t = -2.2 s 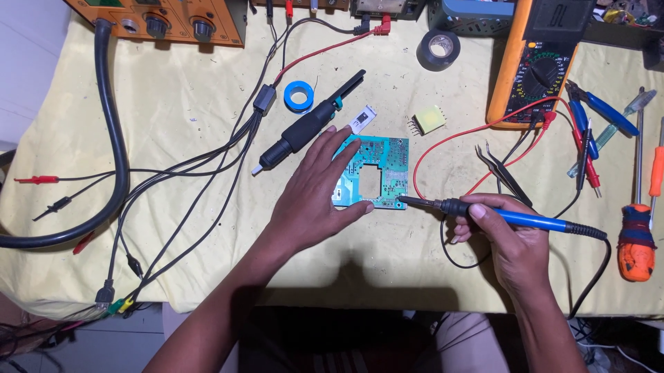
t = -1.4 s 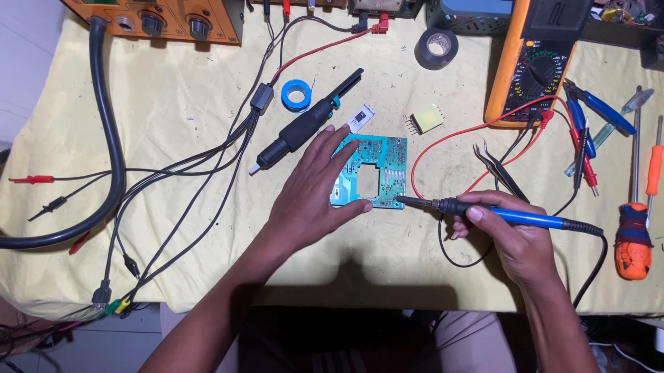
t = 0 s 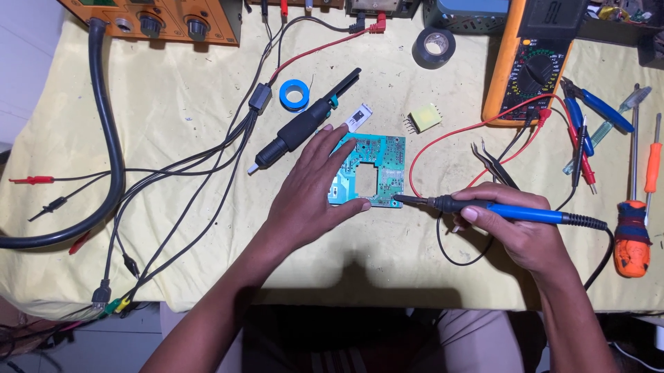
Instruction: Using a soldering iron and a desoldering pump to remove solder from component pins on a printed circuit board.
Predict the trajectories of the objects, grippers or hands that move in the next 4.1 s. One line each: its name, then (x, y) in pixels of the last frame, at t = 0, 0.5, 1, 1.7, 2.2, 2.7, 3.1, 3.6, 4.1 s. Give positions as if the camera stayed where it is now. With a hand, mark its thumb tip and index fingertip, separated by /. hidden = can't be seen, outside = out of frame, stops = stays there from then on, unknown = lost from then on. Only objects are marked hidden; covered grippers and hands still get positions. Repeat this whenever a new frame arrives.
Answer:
black and teal desoldering pump: (305, 122) (305, 122) (305, 122) (310, 120) (304, 90) (359, 138) (345, 164) (343, 181) (357, 198)
left hand: (369, 204)/(355, 141) (369, 204)/(355, 140) (369, 203)/(356, 140) (318, 134)/(306, 108) (320, 128)/(317, 81) (381, 150)/(378, 122) (361, 172)/(359, 149) (355, 187)/(355, 165) (374, 205)/(372, 181)
right hand: (465, 212)/(454, 199) (464, 216)/(454, 202) (465, 215)/(457, 203) (466, 216)/(469, 201) stops

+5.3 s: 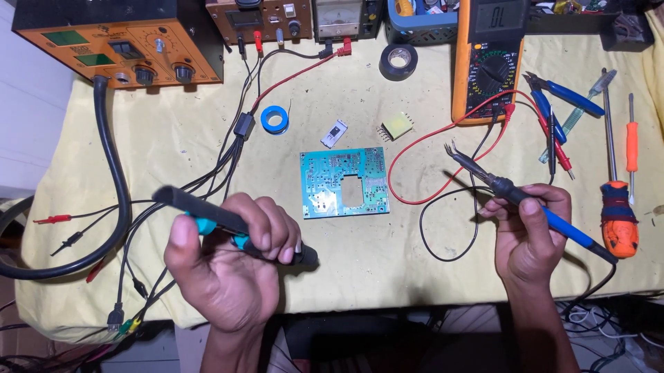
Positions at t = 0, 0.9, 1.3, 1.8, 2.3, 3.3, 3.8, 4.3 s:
blue-handled soldering iron: (529, 205) (521, 238) (445, 262) (458, 311) (494, 283) (506, 257) (498, 251) (470, 220)
black and teal desoldering pump: (241, 230) (243, 228) (267, 239) (289, 197) (293, 192) (302, 206) (301, 198) (300, 195)
left hand: (184, 223)/(260, 250) (205, 214)/(229, 196) (234, 227)/(252, 205) (328, 204)/(317, 180) (342, 220)/(313, 141) (341, 221)/(315, 158) stops
right hand: (526, 200)/(529, 192) (505, 242)/(501, 229) (390, 286)/(414, 282) (413, 338)/(434, 327) (492, 302)/(505, 250) (527, 258)/(501, 230) (474, 249)/(487, 233) (442, 208)/(448, 201)

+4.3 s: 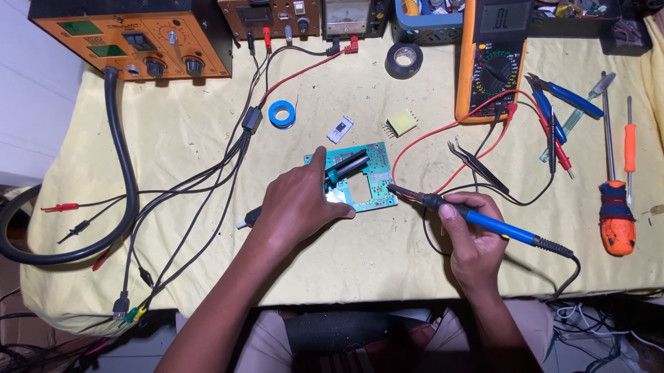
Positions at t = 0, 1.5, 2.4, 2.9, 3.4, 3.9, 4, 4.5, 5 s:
blue-handled soldering iron: (472, 216) (467, 212) (466, 212) (471, 201) (461, 215) (467, 213) (466, 213) (466, 213) (461, 179)
black and teal desoldering pump: (305, 189) (305, 189) (304, 190) (303, 192) (301, 190) (301, 192) (301, 191) (300, 191) (302, 171)
green circuit board with cutout: (351, 179) (349, 180) (349, 180) (349, 180) (349, 180) (349, 180) (349, 180) (348, 179) (345, 161)
left hand: (349, 214)/(321, 154) (345, 211)/(323, 153) (346, 210)/(322, 153) (346, 209)/(322, 153) (345, 209)/(322, 153) (345, 210)/(321, 152) (345, 210)/(321, 152) (343, 217)/(321, 152) (339, 197)/(316, 134)
right hand: (444, 203)/(450, 197) (430, 199)/(437, 191) (429, 200)/(437, 192) (433, 190)/(437, 190) (425, 198)/(430, 194) (429, 195)/(433, 194) (428, 196)/(434, 195) (432, 194)/(436, 191) (430, 165)/(433, 167)

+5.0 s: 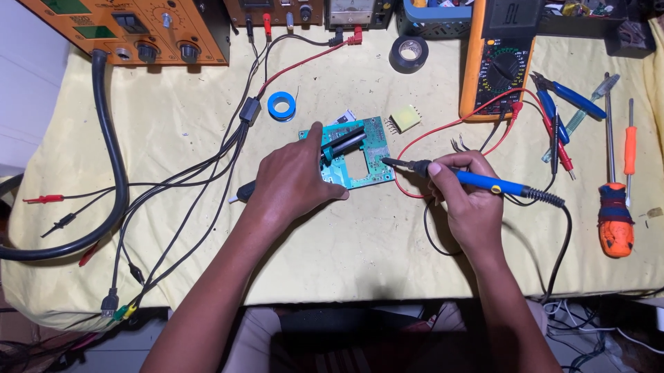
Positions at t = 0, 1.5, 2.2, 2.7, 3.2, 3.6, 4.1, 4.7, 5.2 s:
blue-handled soldering iron: (467, 178) (469, 160) (480, 160) (480, 167) (481, 165) (479, 156) (491, 148) (473, 141) (470, 135)
black and teal desoldering pump: (302, 166) (291, 166) (285, 158) (280, 152) (312, 175) (317, 181) (313, 177) stops
green circuit board with cutout: (348, 156) (355, 163) (359, 163) (360, 160) (362, 161) (366, 169) stops
small white module with black chip: (344, 118) (313, 137) (321, 152) (316, 151) (309, 149) (303, 147) stops
left hand: (340, 194)/(318, 128) (321, 160)/(310, 165) (316, 160)/(313, 126) (307, 155)/(288, 155) (345, 171)/(324, 160) (347, 175)/(327, 172) (346, 171)/(329, 184) (345, 170)/(338, 179) (346, 171)/(336, 181)
right hand: (435, 163)/(438, 165) (435, 141)/(437, 144) (453, 143)/(460, 152) (453, 151)/(456, 155) (455, 147)/(459, 152) (452, 141)/(456, 147) (464, 134)/(471, 142) (444, 128)/(451, 136) (438, 124)/(444, 134)

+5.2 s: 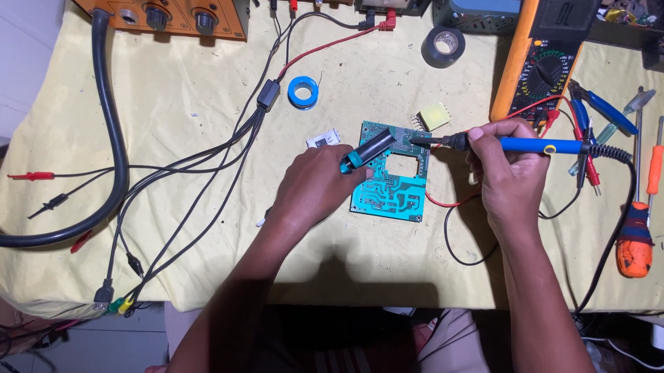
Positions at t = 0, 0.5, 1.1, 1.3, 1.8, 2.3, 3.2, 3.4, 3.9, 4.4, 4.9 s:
black and teal desoldering pump: (332, 174) (334, 172) (334, 171) (334, 171) (333, 170) (332, 170) (332, 170) (333, 169) (333, 170) (334, 169) (335, 152)
left hand: (369, 170)/(356, 180) (370, 171)/(354, 174) (369, 173)/(354, 173) (369, 172)/(355, 172) (368, 174)/(354, 172) (369, 174)/(354, 171) (369, 173)/(354, 171) (369, 173)/(354, 172) (369, 174)/(353, 172) (369, 173)/(355, 170) (366, 157)/(342, 155)
right hand: (475, 129)/(481, 140) (465, 131)/(467, 137) (459, 135)/(463, 139) (454, 139)/(459, 139) (456, 143)/(461, 141) (460, 136)/(464, 137) stops

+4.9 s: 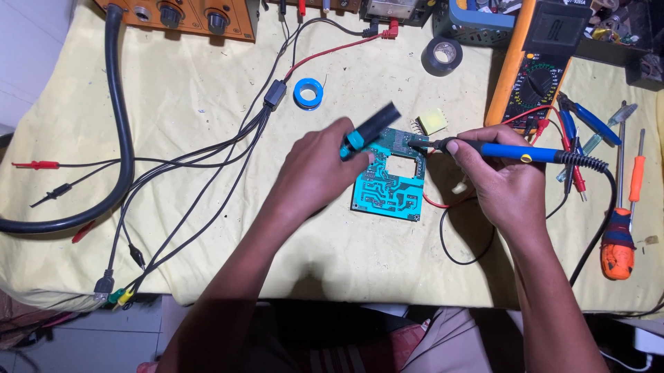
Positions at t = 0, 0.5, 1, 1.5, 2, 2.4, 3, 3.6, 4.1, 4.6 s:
blue-handled soldering iron: (495, 150) (496, 150) (496, 148) (496, 149) (497, 150) (518, 154) (565, 214) (558, 235) stops
black and teal desoldering pump: (340, 151) (334, 72) (341, 74) (353, 81) (363, 83) (403, 79) (342, 147) (357, 161) (362, 176) (357, 191)
green circuit board with cutout: (389, 171) (389, 171) (389, 171) (389, 171) (389, 171) (401, 174) (427, 174) stops
left hand: (369, 157)/(347, 155) (358, 52)/(341, 24) (352, 58)/(342, 41) (361, 68)/(361, 61) (376, 74)/(370, 61) (422, 86)/(415, 77) (284, 111)/(354, 177) (352, 142)/(378, 131) (336, 147)/(384, 174) (360, 188)/(384, 187)
right hand: (455, 140)/(458, 141) (455, 141)/(460, 143) (456, 140)/(471, 141) (455, 141)/(472, 140) (456, 141)/(472, 141) (481, 142)/(499, 140) (545, 197)/(558, 195) (547, 222)/(554, 220) stops

